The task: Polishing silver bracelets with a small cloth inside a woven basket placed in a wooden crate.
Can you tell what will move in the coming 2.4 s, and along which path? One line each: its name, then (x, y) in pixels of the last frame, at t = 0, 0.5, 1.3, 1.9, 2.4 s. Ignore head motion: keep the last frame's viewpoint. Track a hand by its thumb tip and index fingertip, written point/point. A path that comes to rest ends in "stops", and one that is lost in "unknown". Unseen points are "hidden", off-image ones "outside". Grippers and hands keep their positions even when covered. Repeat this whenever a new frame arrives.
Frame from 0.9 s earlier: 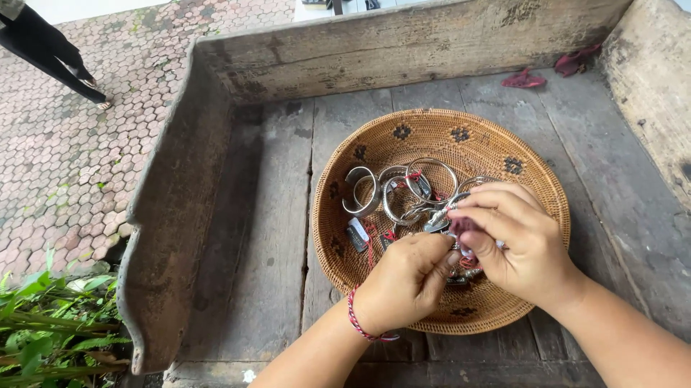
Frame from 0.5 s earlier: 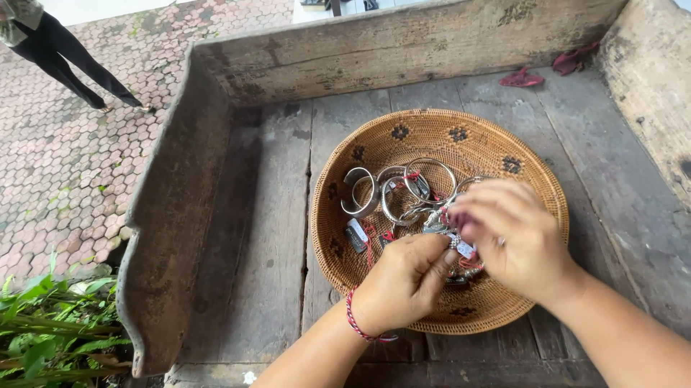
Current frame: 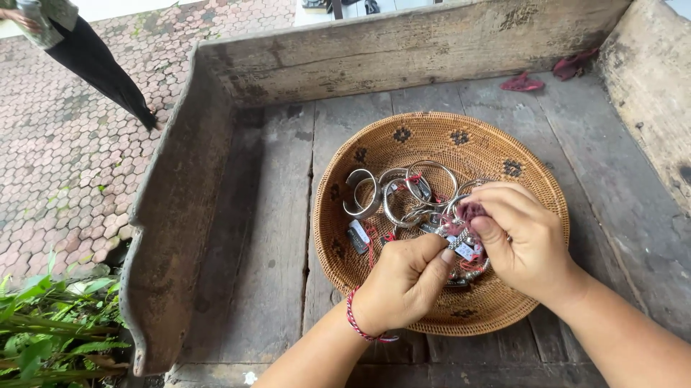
small maroon polishing cloth: (469, 213) (487, 217) (458, 250) (461, 224) (471, 212)
right hand: (474, 221)/(465, 206) (499, 220)/(474, 203) (460, 260)/(448, 239) (472, 236)/(471, 222) (481, 221)/(475, 206)

